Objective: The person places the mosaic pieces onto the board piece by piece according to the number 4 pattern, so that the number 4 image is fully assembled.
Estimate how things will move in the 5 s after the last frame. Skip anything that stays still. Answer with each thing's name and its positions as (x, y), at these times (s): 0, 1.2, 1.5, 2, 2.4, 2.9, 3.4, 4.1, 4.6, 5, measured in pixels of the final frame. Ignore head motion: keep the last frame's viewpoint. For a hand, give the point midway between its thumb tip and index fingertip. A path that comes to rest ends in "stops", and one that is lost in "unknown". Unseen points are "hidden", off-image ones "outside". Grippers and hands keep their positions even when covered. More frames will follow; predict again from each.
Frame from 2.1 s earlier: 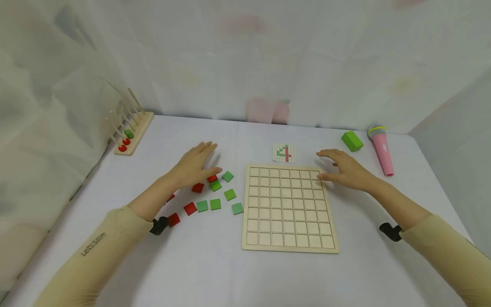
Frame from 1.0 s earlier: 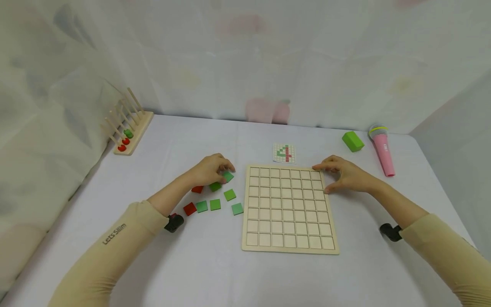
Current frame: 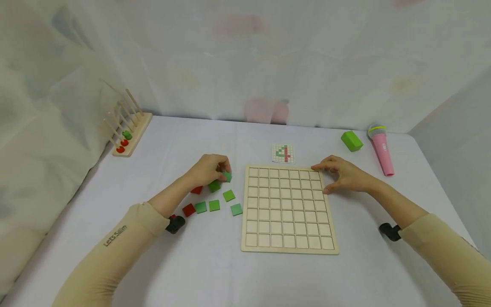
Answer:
mint green square tile: (228, 177) (281, 158) (294, 160) (298, 172) (296, 172) stops
left hand: (222, 177) (277, 158) (289, 159) (293, 170) (291, 171) (291, 172) (291, 173) (284, 159) (253, 139) (223, 140)

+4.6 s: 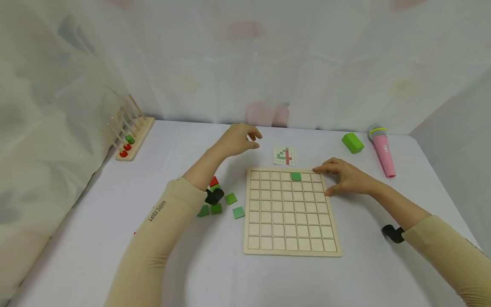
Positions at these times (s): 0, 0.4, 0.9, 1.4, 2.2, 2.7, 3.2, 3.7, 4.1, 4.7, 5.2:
mint green square tile: (192, 181) (192, 181) (192, 181) (192, 181) (192, 181) (192, 180) (192, 178) (208, 171) (228, 172) (255, 177) (275, 176)
left hand: (255, 142) (225, 143) (195, 163) (187, 177) (188, 182) (188, 182) (187, 178) (202, 171) (222, 171) (251, 174) (270, 174)

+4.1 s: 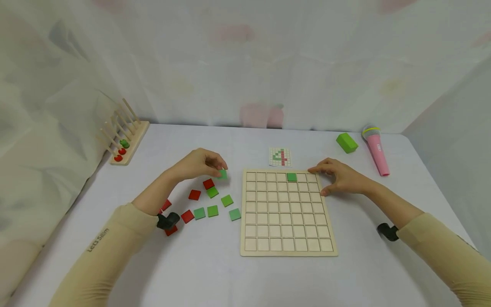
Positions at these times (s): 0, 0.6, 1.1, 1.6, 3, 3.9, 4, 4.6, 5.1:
mint green square tile: (223, 174) (251, 178) (270, 177) (282, 178) (283, 186) stops
left hand: (218, 173) (246, 176) (266, 175) (277, 175) (280, 184) (279, 184) (280, 183) (260, 165) (222, 161)

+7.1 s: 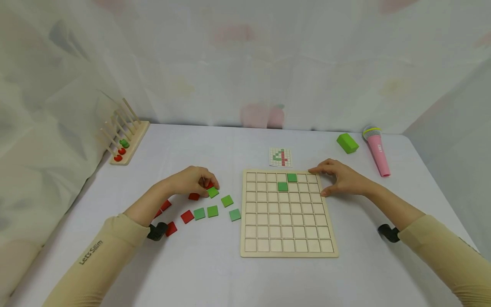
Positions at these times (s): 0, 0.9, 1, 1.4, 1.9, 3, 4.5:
lime green square tile: (213, 193) (209, 193) (209, 193) (213, 193) (228, 188) (271, 193) (274, 197)
left hand: (207, 194) (202, 193) (202, 192) (206, 192) (224, 189) (268, 191) (269, 196)

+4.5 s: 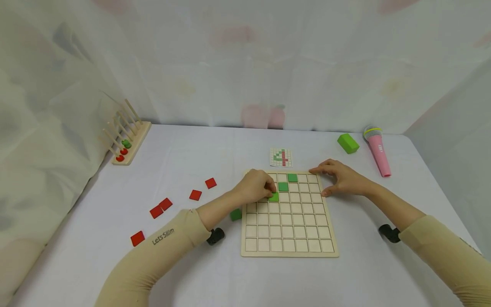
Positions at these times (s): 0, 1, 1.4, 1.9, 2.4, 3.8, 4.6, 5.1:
lime green square tile: (228, 201) (228, 201) (228, 201) (228, 201) (228, 201) (243, 197) (263, 203) (263, 204)
left hand: (269, 196) (242, 191) (228, 192) (223, 197) (223, 201) (239, 196) (260, 203) (260, 206)

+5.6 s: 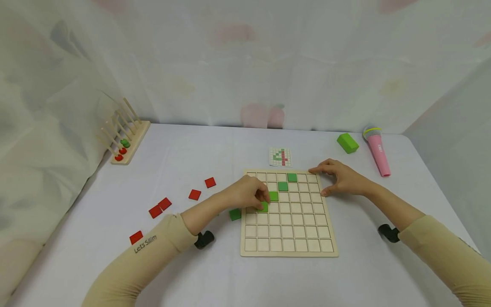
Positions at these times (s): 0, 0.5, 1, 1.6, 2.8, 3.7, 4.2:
left hand: (260, 208) (259, 207) (257, 204) (236, 207) (230, 216) (227, 217) (239, 213)

